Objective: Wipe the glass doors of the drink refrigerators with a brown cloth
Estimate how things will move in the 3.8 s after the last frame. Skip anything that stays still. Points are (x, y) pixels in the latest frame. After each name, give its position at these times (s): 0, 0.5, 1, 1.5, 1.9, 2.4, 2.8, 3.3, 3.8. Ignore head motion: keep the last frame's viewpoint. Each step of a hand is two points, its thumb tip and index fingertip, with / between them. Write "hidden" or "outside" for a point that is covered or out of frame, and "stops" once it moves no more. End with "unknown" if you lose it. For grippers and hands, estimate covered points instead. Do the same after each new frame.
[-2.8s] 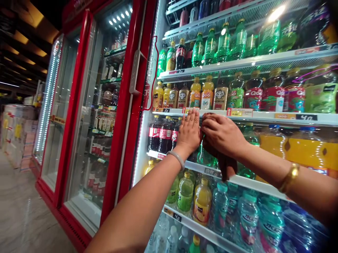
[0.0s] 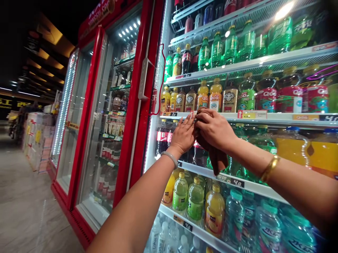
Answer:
brown cloth: (213, 152) (201, 148) (195, 143) (189, 133) (196, 131) (231, 126) (251, 128) (278, 120) (284, 130)
left hand: (194, 130)/(199, 119) (184, 125)/(183, 113) (185, 125)/(183, 115) (183, 126)/(182, 115) (185, 127)/(184, 114) (189, 124)/(185, 112) (218, 109)/(217, 93) (227, 101)/(225, 86) (229, 102)/(230, 85)
right hand: (202, 125)/(197, 123) (189, 122)/(185, 121) (185, 120)/(180, 118) (179, 112)/(173, 108) (187, 109)/(182, 107) (219, 98)/(214, 95) (231, 102)/(223, 101) (258, 91)/(251, 92) (261, 100)/(253, 101)

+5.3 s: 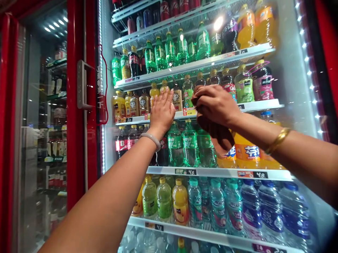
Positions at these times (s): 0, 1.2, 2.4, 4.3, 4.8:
brown cloth: (215, 129) (265, 116) (284, 92) hidden hidden
left hand: (172, 105)/(173, 90) (171, 105)/(173, 91) (238, 86)/(238, 68) (239, 92)/(237, 74) (242, 73)/(240, 46)
right hand: (200, 103)/(196, 105) (252, 89)/(249, 91) (284, 60)/(280, 61) unknown

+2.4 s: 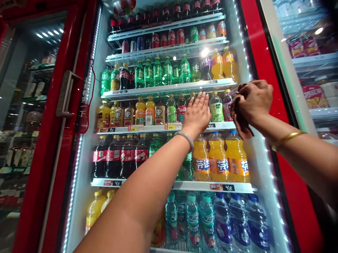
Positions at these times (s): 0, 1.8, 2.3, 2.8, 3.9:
brown cloth: (240, 118) hidden hidden hidden (216, 60)
left hand: (207, 110)/(208, 96) (208, 116)/(207, 101) (210, 100)/(209, 80) (208, 83)/(210, 75) (197, 74)/(196, 59)

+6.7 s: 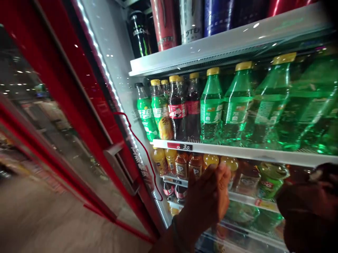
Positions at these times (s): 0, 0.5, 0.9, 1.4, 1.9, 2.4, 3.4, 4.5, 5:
brown cloth: (266, 205) (243, 202) (210, 199) (187, 192) (171, 180) (160, 188) (169, 185) (243, 180) (275, 183)
left hand: (221, 188)/(228, 171) (210, 184)/(217, 165) (171, 171)/(167, 153) (164, 169)/(160, 152) (151, 169)/(145, 150) (137, 168)/(128, 148) (151, 136)/(138, 112) (162, 133)/(144, 110) (169, 133)/(160, 111)

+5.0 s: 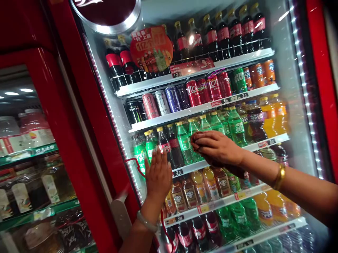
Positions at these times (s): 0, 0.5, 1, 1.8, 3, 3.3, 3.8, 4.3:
brown cloth: (219, 162) (236, 147) (246, 140) (231, 146) (267, 134) (257, 134) (261, 137) (262, 135)
left hand: (169, 162)/(166, 148) (200, 134)/(200, 116) (208, 133)/(205, 115) (210, 134)/(205, 116) (246, 119)/(246, 102) (245, 121)/(244, 102) (246, 121)/(244, 103) (246, 121)/(250, 102)
right hand: (199, 152)/(192, 151) (214, 135)/(208, 134) (228, 128)/(223, 126) (223, 131)/(219, 129) (251, 116)/(248, 112) (249, 117)/(247, 112) (254, 122)/(252, 119) (256, 118)/(253, 114)

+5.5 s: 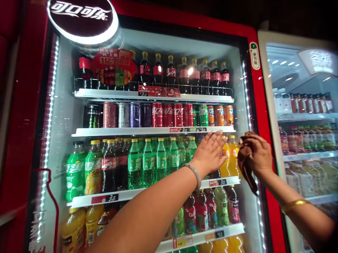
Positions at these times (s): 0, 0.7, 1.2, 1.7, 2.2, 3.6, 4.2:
brown cloth: (245, 162) (225, 135) (223, 133) (216, 131) (198, 128) (166, 150) (169, 134)
left hand: (227, 155)/(226, 138) (215, 135)/(216, 120) (212, 133)/(213, 117) (206, 134)/(207, 124) (185, 128)/(188, 114) (136, 128)/(143, 112) (136, 129)/(142, 112)
right hand: (245, 146)/(242, 141) (226, 121)/(226, 117) (222, 116)/(219, 112) (216, 114)/(214, 109) (201, 114)/(202, 108) (161, 132)/(157, 125) (164, 119)/(162, 113)

